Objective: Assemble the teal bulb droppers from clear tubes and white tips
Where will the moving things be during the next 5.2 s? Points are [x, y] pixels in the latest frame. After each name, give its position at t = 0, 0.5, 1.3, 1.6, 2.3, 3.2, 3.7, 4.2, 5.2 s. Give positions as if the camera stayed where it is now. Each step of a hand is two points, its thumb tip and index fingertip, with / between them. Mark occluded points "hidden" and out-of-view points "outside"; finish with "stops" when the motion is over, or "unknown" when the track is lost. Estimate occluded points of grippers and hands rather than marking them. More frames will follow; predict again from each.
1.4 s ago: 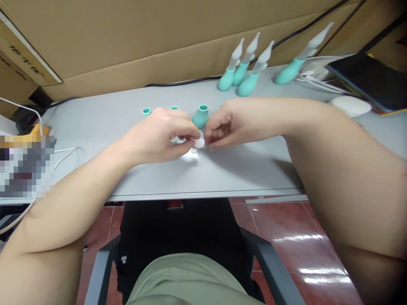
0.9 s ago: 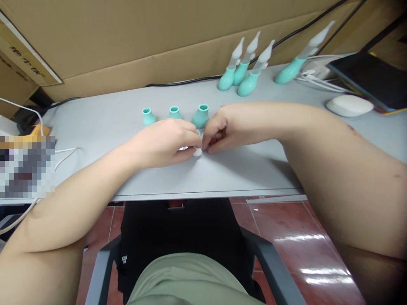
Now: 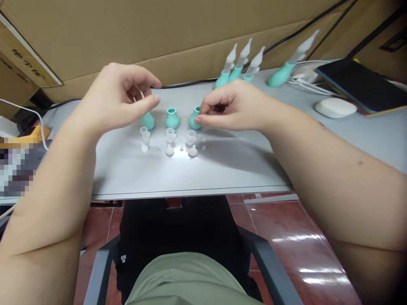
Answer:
white dropper tip: [145, 147] [145, 147] [145, 147] [145, 147] [145, 147] [155, 117] [154, 96] [155, 98] [156, 107]
left hand: [156, 97]/[159, 94] [148, 131]/[149, 125] [144, 135]/[144, 134] [143, 135]/[146, 134] [146, 137]/[148, 131] [156, 116]/[149, 118] [159, 98]/[141, 103] [155, 101]/[142, 104] [165, 109]/[157, 107]
right hand: [193, 121]/[209, 124] [184, 122]/[195, 127] unknown

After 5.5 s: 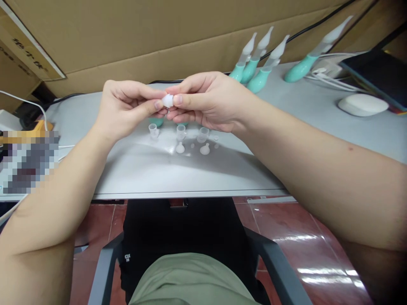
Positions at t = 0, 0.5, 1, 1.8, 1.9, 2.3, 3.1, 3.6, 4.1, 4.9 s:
white dropper tip: [168, 101] [167, 101] [145, 107] [154, 152] stops
clear plastic tube: [153, 130] [153, 130] [153, 130] [153, 130] [153, 130] [153, 130] [160, 113] [162, 111] stops
left hand: [174, 101]/[165, 102] [172, 103]/[165, 99] [150, 111]/[145, 101] [157, 148]/[158, 146] [152, 130]/[156, 132] [147, 132]/[147, 129] [158, 112]/[152, 116] [167, 107]/[155, 113] [171, 109]/[157, 114] [168, 114]/[159, 112]
right hand: [160, 104]/[168, 98] [160, 112]/[168, 99] [156, 117]/[159, 125] [170, 134]/[170, 140] [171, 132]/[169, 139] [172, 133]/[168, 143] [159, 105]/[166, 113] [157, 105]/[167, 110] [154, 106]/[167, 107] [153, 104]/[168, 110]

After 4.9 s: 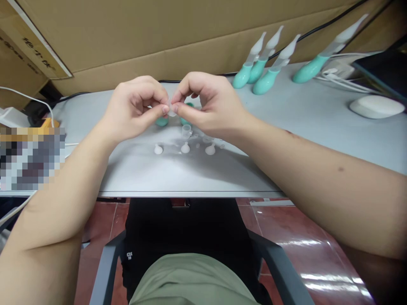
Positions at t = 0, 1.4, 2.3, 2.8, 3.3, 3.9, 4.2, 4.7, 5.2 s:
clear plastic tube: [172, 111] [175, 101] [175, 102] [177, 100] [185, 78] [181, 83] [175, 95] [175, 99] [174, 101]
teal bulb: [162, 119] [162, 119] [162, 119] [162, 119] [162, 119] [162, 109] stops
left hand: [175, 113]/[165, 111] [183, 100]/[171, 105] [182, 100]/[169, 107] [187, 99]/[170, 105] [173, 109]/[163, 80] [182, 118]/[171, 114] [192, 112]/[172, 119] [179, 111]/[166, 119] [174, 112]/[166, 120]
right hand: [160, 103]/[174, 109] [172, 108]/[182, 105] [171, 109]/[184, 104] [172, 107]/[183, 101] [173, 91]/[172, 78] [170, 90]/[180, 71] [165, 95]/[176, 82] [161, 103]/[182, 93] [169, 103]/[180, 100]

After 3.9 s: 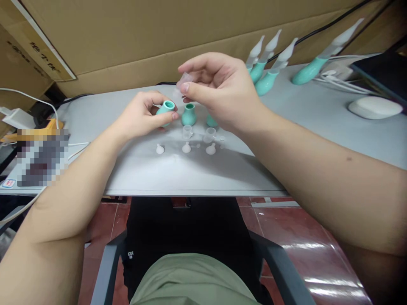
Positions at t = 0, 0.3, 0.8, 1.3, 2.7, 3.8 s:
white dropper tip: [160, 149] [160, 149] [160, 149] [160, 149] [159, 151] [180, 97]
clear plastic tube: [184, 85] [178, 96] [177, 100] [177, 102] [167, 101] [172, 103]
left hand: [184, 119]/[173, 115] [194, 113]/[174, 120] [181, 112]/[169, 120] [176, 113]/[168, 120] [170, 106]/[163, 113] [172, 110]/[175, 114]
right hand: [173, 91]/[182, 73] [168, 96]/[179, 84] [164, 104]/[184, 94] [171, 104]/[182, 101] [164, 147]/[168, 157] [170, 96]/[181, 100]

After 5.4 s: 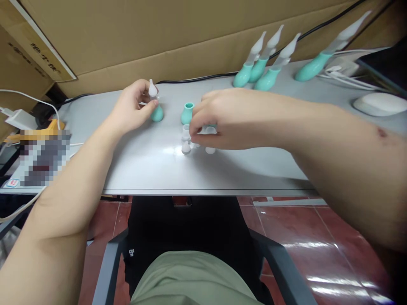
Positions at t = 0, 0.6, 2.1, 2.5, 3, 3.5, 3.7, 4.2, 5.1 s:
white dropper tip: [186, 147] [186, 147] [188, 105] [188, 106] [189, 108] [189, 110] [189, 109] [188, 113] [189, 117]
left hand: [161, 101]/[153, 96] [157, 86]/[144, 47] [184, 107]/[174, 116] [189, 113]/[171, 111] [185, 121]/[184, 112] [184, 122]/[181, 114] [183, 122]/[181, 114] [184, 120]/[179, 116] [183, 123]/[180, 121]
right hand: [196, 136]/[203, 144] [197, 143]/[210, 148] [183, 101]/[200, 104] [186, 103]/[191, 106] [180, 110]/[196, 103] [179, 113]/[197, 106] [180, 112]/[194, 100] [177, 119]/[191, 109] [179, 123]/[192, 113]

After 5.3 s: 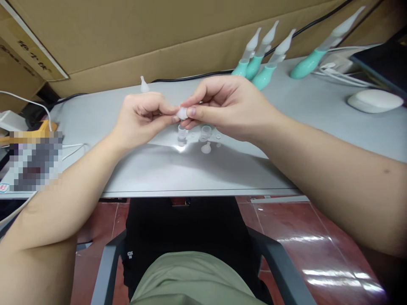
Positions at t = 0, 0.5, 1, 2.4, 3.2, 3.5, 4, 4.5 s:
white dropper tip: [182, 114] [181, 107] [177, 146] stops
clear plastic tube: [182, 132] [182, 132] [182, 132] [183, 122] stops
left hand: [176, 122]/[173, 118] [176, 114]/[173, 113] [168, 146]/[175, 151] [183, 123]/[176, 126] [190, 118]/[178, 121] [190, 117]/[177, 122] [188, 116]/[179, 123] [187, 115]/[178, 125]
right hand: [173, 121]/[187, 111] [177, 104]/[189, 103] [195, 129]/[198, 139] [191, 115]/[190, 118] [176, 116]/[180, 116] [179, 118]/[184, 117] [182, 117]/[188, 117] [175, 123]/[184, 116]

